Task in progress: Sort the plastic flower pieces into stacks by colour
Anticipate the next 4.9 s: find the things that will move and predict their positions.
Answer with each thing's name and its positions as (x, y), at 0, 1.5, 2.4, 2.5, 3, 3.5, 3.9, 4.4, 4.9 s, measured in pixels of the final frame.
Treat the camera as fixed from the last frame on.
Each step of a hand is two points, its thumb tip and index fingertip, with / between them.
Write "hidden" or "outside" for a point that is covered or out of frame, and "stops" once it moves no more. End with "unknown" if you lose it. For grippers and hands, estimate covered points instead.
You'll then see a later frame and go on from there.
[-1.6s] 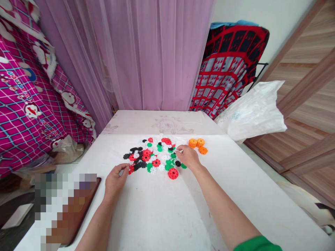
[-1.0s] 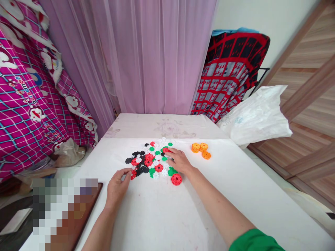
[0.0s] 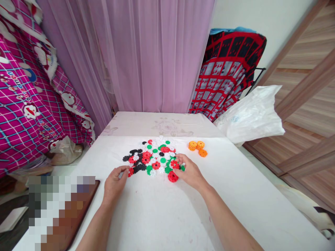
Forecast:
red flower piece: hidden hidden (183, 157) (182, 158) (182, 156) (176, 174) hidden hidden hidden
right hand: (176, 169)/(175, 156) (168, 153)/(171, 149) (186, 155)/(184, 155) (184, 156)/(183, 154) (182, 159)/(182, 153) (178, 180)/(174, 169) (185, 178)/(180, 175) (187, 179)/(181, 183) (162, 151)/(163, 147)

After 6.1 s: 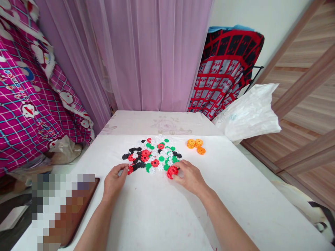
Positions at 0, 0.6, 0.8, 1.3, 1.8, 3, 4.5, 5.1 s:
red flower piece: (161, 146) (161, 146) (161, 146) (159, 146) (175, 166) hidden hidden hidden
red flower piece: (149, 140) (149, 140) (149, 140) (149, 140) (149, 140) hidden (175, 169) hidden
right hand: (175, 174)/(173, 170) (170, 152)/(167, 151) (161, 148)/(162, 146) (158, 147)/(160, 144) (175, 171)/(175, 169) (147, 143)/(144, 141) (179, 176)/(172, 164) (188, 174)/(182, 176)

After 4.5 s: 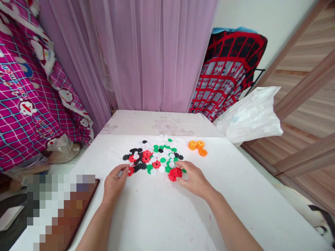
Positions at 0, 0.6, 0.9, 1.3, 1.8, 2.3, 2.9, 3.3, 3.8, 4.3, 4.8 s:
red flower piece: (156, 165) (156, 165) (156, 165) (156, 165) (157, 162) (177, 171) hidden hidden hidden hidden hidden
left hand: (127, 168)/(129, 167) (128, 168)/(128, 167) (127, 168)/(128, 167) (127, 168)/(129, 167) (127, 167)/(129, 167) (128, 168)/(129, 167) (128, 168)/(129, 167) (128, 168)/(129, 167) (129, 168)/(129, 162) (149, 168)/(146, 157) (145, 165)/(144, 156)
right hand: (181, 178)/(174, 165) (190, 176)/(184, 178) (187, 175)/(182, 178) (170, 163)/(168, 164) (158, 166)/(160, 161) (179, 176)/(179, 172) (188, 177)/(185, 183) (182, 166)/(178, 170) (149, 164)/(143, 158) (172, 159)/(165, 157) (175, 157)/(170, 158)

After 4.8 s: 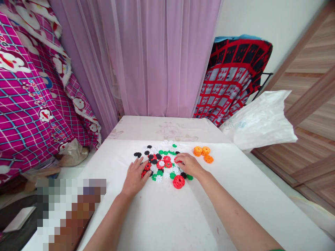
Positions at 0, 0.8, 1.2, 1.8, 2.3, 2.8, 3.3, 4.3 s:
stack of red flower pieces: (178, 182) (178, 182) (178, 182) (179, 181) (184, 183) (204, 170) (202, 161) (201, 158)
red flower piece: (177, 160) (182, 175) (181, 179) hidden hidden hidden hidden hidden
left hand: (149, 171)/(148, 161) (134, 172)/(136, 166) stops
right hand: (179, 163)/(174, 164) (185, 180)/(182, 169) (183, 184)/(178, 172) (176, 188)/(186, 168) (182, 188)/(189, 168) (202, 173)/(209, 159) (199, 165)/(209, 155) (205, 166)/(202, 166)

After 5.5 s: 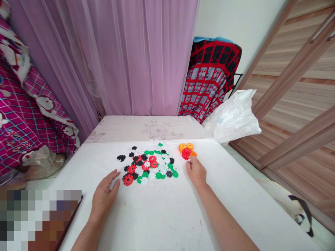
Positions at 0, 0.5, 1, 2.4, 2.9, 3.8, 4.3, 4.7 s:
pile of mixed-colour flower pieces: (149, 165) (149, 165) (149, 165) (146, 165) (147, 166) (149, 171) stops
left hand: (118, 179)/(120, 173) (118, 179)/(120, 172) (118, 179)/(120, 173) (127, 181)/(127, 172) (129, 184)/(128, 170) (139, 182)/(138, 170) (144, 170)/(143, 162) (146, 165)/(143, 157)
right hand: (190, 162)/(188, 158) (190, 160)/(191, 153) (179, 160)/(179, 155) (166, 169)/(164, 161) (138, 178)/(135, 169) (166, 169)/(162, 165) (169, 167)/(164, 163) (168, 167)/(163, 164)

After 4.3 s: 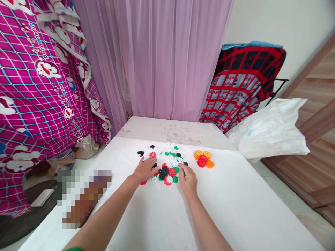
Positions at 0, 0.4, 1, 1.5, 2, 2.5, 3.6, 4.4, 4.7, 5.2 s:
red flower piece: hidden hidden hidden hidden hidden (174, 171) (170, 178) (168, 185) stops
left hand: (158, 167)/(158, 160) (161, 163)/(159, 155) (156, 151)/(155, 146) (148, 158)/(147, 150) (154, 183)/(155, 166) (141, 168)/(141, 162) stops
right hand: (181, 169)/(178, 165) (181, 169)/(177, 165) (183, 169)/(180, 164) (164, 146)/(165, 143) (176, 171)/(171, 167) (175, 174)/(174, 169) (170, 181)/(169, 175) (167, 187)/(165, 182) (175, 177)/(173, 175) (184, 173)/(181, 169)

